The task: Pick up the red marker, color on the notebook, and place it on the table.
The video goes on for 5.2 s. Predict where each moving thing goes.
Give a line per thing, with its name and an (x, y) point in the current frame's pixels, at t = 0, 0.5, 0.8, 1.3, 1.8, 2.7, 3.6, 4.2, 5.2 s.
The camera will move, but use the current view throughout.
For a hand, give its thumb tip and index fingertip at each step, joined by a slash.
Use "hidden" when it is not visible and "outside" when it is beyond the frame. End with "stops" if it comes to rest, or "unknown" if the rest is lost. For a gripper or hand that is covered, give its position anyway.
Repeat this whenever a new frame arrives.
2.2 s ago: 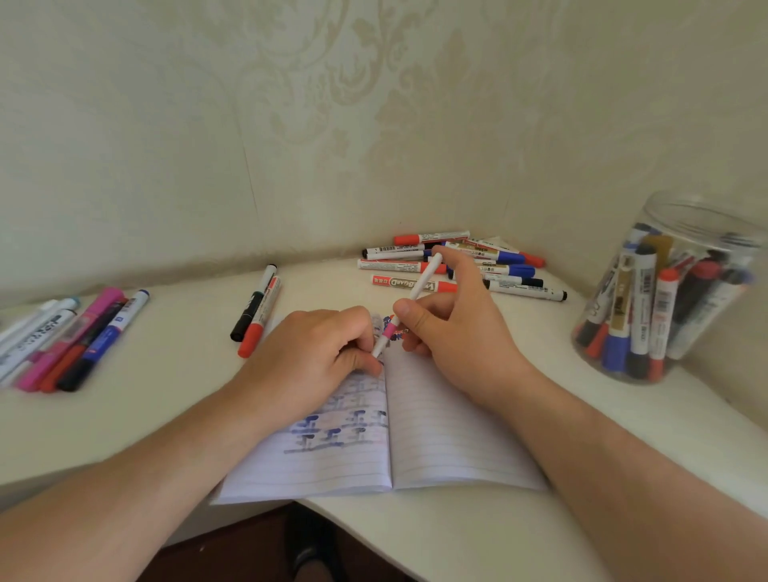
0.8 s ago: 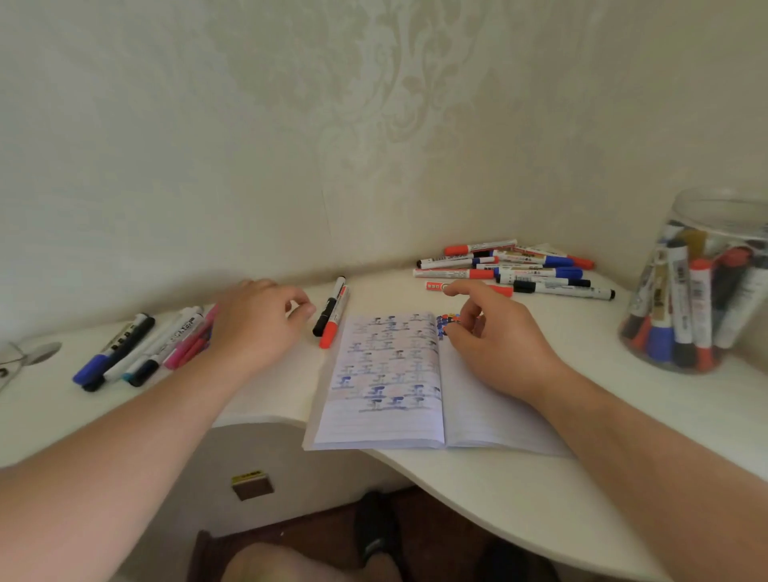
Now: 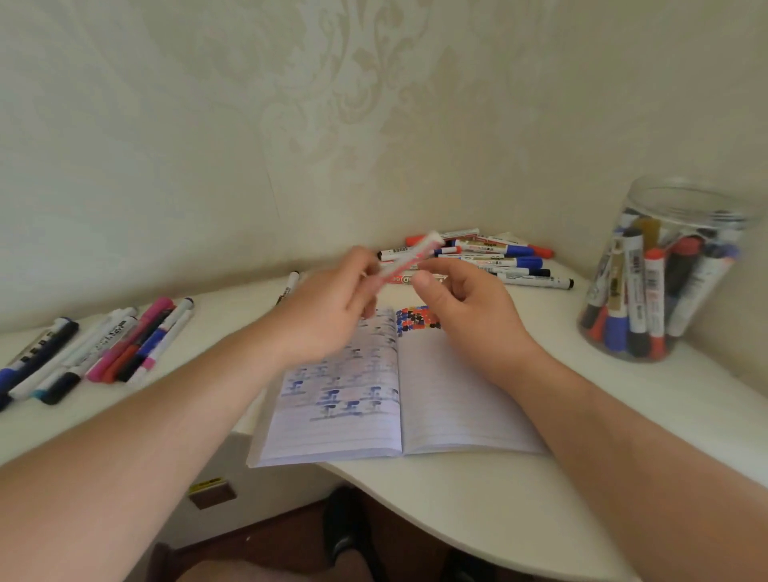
red-capped white marker: (396, 266) (444, 303) (461, 289) (451, 304) (449, 305) (445, 304) (417, 299) (419, 303) (191, 300)
left hand: (377, 277)/(374, 281) (430, 323)/(425, 287) (417, 352)/(396, 315) (418, 351)/(401, 315) (418, 350)/(401, 315) (418, 351)/(401, 318) (387, 324)/(377, 292) (412, 366)/(390, 347) (204, 319)/(204, 298)
right hand: (414, 272)/(414, 271) (434, 263)/(408, 284) (426, 287)/(428, 297) (428, 317)/(440, 322) (425, 317)/(438, 323) (425, 318)/(438, 321) (425, 300)/(412, 300) (433, 279)/(457, 260) (406, 317)/(408, 248)

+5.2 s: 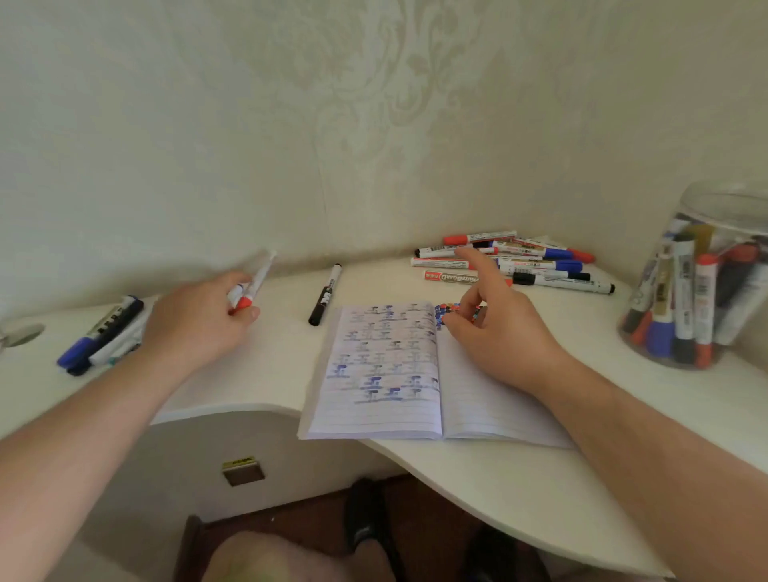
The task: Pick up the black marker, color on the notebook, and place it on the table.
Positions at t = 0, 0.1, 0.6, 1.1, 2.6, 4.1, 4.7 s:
red-capped white marker: (254, 283) (242, 305) stops
black and white marker: (325, 294) (325, 294) (324, 289) (471, 271) (488, 290) (485, 291) (493, 276)
left hand: (254, 304)/(254, 284) (234, 317)/(242, 298) (327, 293)/(299, 312) (434, 286)/(445, 275) (448, 345)/(440, 307) (448, 344)/(441, 307) (415, 314)/(419, 297)
right hand: (446, 312)/(452, 245) (446, 317)/(443, 254) (453, 313)/(446, 277) (455, 278)/(451, 263) (458, 300)/(465, 305) (458, 301)/(466, 308) (461, 282)/(464, 282)

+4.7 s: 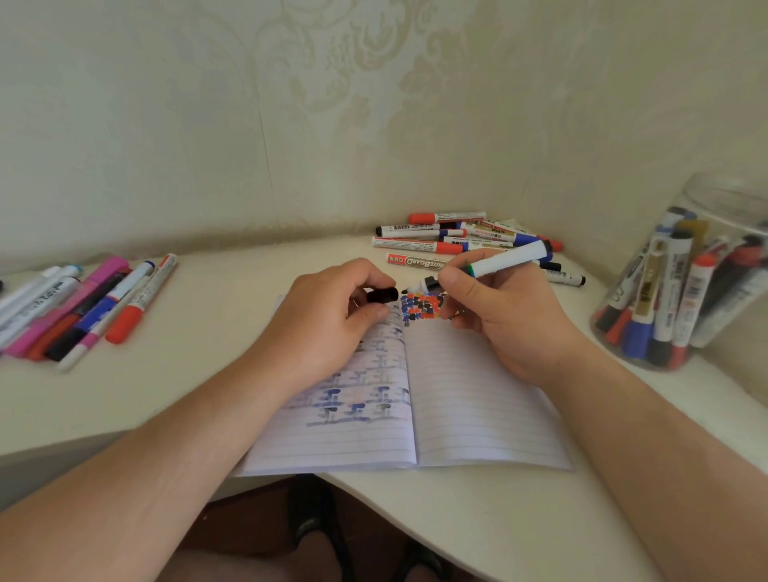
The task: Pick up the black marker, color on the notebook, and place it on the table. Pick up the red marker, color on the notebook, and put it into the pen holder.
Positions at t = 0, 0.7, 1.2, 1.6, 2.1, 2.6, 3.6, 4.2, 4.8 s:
black and white marker: (482, 268) (443, 286) (432, 277) (448, 280) (239, 274) (165, 289) (177, 300) stops
red-capped whiteboard marker: (430, 263) (430, 263) (430, 263) (430, 263) (430, 263) (430, 263) (434, 276) (486, 228) (475, 280)
left hand: (383, 307)/(390, 287) (430, 356)/(404, 336) (375, 280)/(368, 291) (403, 307)/(388, 317) (183, 287)/(177, 288) (151, 329)/(107, 328) (458, 272)/(444, 265) (490, 267)/(528, 230) (463, 293)/(465, 291)
right hand: (441, 272)/(445, 272) (425, 296)/(466, 221) (469, 263)/(482, 272) (476, 249)/(494, 244) (499, 270)/(507, 278) (501, 272)/(505, 279) (530, 238)/(514, 276) (525, 219)/(485, 218) (459, 265)/(443, 250)

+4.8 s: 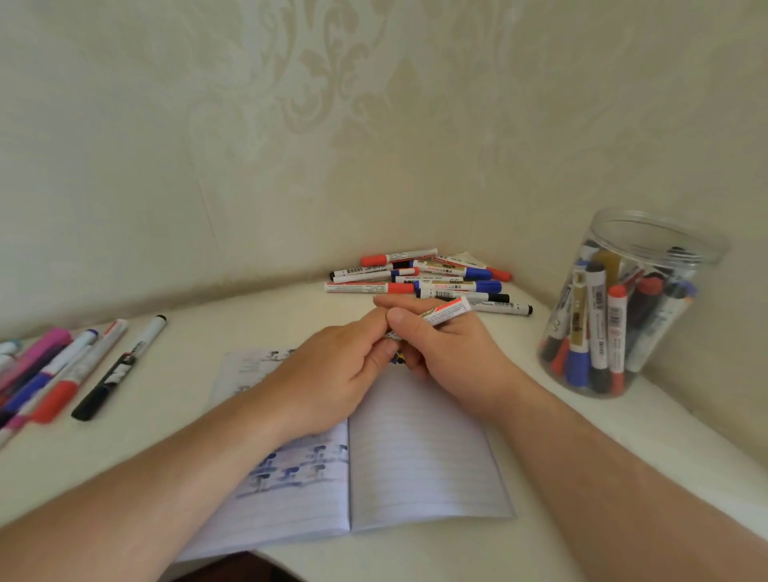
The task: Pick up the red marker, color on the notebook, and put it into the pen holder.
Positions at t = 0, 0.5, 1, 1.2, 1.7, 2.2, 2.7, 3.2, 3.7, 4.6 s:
red-capped whiteboard marker: (418, 323) (421, 323) (441, 310) (461, 294) (413, 335) (417, 335) (413, 337) (412, 339) (422, 326) (394, 317)
left hand: (397, 341)/(402, 338) (400, 340)/(411, 327) (403, 354)/(389, 308) (360, 368)/(356, 322) (372, 404)/(366, 359) (370, 404)/(367, 354) (369, 403)/(366, 354) (369, 404)/(366, 355) (344, 358)/(355, 321) (340, 348)/(334, 335)
right hand: (394, 313)/(376, 300) (400, 306)/(373, 303) (416, 295)/(390, 280) (435, 273)/(430, 299) (372, 347)/(388, 352) (374, 346)/(390, 352) (373, 350)/(389, 357) (371, 350)/(389, 358) (373, 336)/(390, 345) (396, 297)/(382, 312)

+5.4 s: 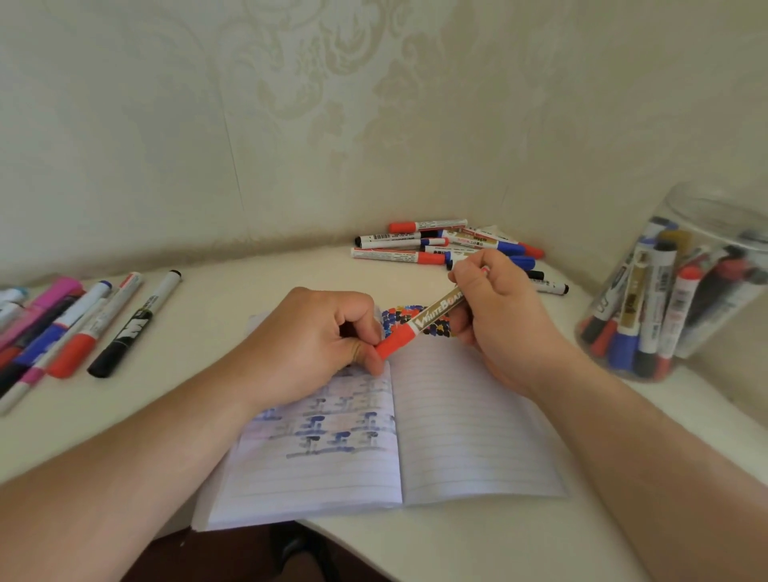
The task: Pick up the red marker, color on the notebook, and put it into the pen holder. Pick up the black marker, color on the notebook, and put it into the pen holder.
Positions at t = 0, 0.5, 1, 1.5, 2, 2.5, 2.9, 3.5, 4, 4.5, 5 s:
red-capped whiteboard marker: (432, 313) (456, 302) outside (749, 242) hidden hidden hidden hidden hidden hidden hidden
black-capped white marker with barcode: (535, 286) (535, 286) (535, 286) (535, 286) (535, 286) (519, 284) (484, 287) (446, 325) (479, 284) (507, 293) (461, 307)
left hand: (380, 366)/(379, 353) (398, 354)/(390, 326) (435, 347)/(409, 329) (401, 317)/(423, 315) (399, 316)/(425, 319) (397, 309)/(415, 303) (407, 295)/(415, 302) (413, 316)/(416, 323) (372, 278)/(371, 295) (422, 362)/(407, 327) (426, 367)/(402, 320)
right hand: (461, 264)/(455, 283) (492, 249)/(495, 254) outside (757, 187)/outside (745, 166)/(730, 209) (493, 285)/(499, 268) (451, 294)/(452, 278) (423, 325)/(419, 318) (474, 291)/(470, 299) (447, 298)/(459, 290) (426, 316)/(446, 324)

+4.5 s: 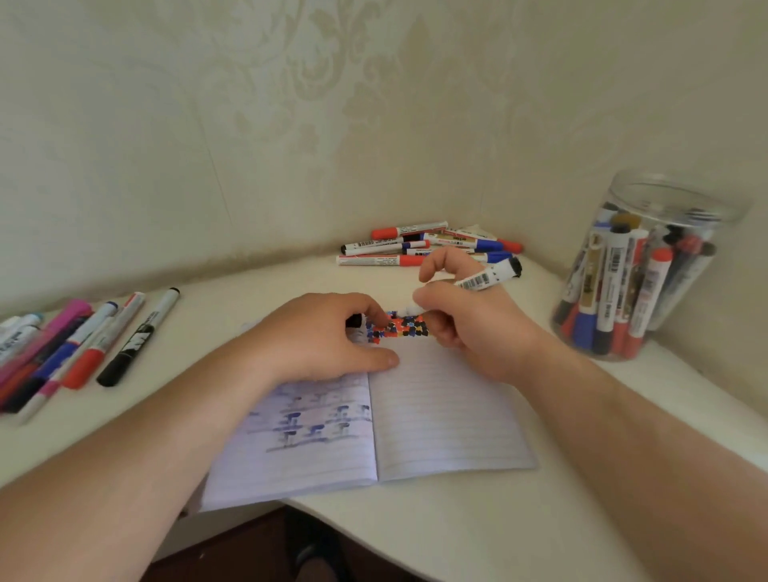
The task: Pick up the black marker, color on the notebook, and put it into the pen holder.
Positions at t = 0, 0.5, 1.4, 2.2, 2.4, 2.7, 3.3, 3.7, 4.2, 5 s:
black-capped white marker with barcode: (469, 286) (433, 303) (432, 305) (437, 303) (433, 306) (445, 293) (421, 280) (414, 296) (417, 303) (496, 241)
left hand: (398, 356)/(384, 325) (401, 360)/(380, 319) (398, 358)/(379, 321) (399, 359)/(378, 320) (400, 359)/(379, 320) (400, 358)/(379, 311) (329, 290)/(330, 276) (325, 289)/(328, 276) (356, 322)/(362, 312) (391, 367)/(388, 328)
right hand: (416, 295)/(424, 286) (401, 314)/(420, 320) (397, 318)/(417, 326) (402, 313)/(417, 318) (400, 317)/(421, 324) (407, 302)/(424, 308) (428, 282)/(407, 266) (409, 298)/(407, 283) (408, 305)/(406, 293) (531, 211)/(585, 187)

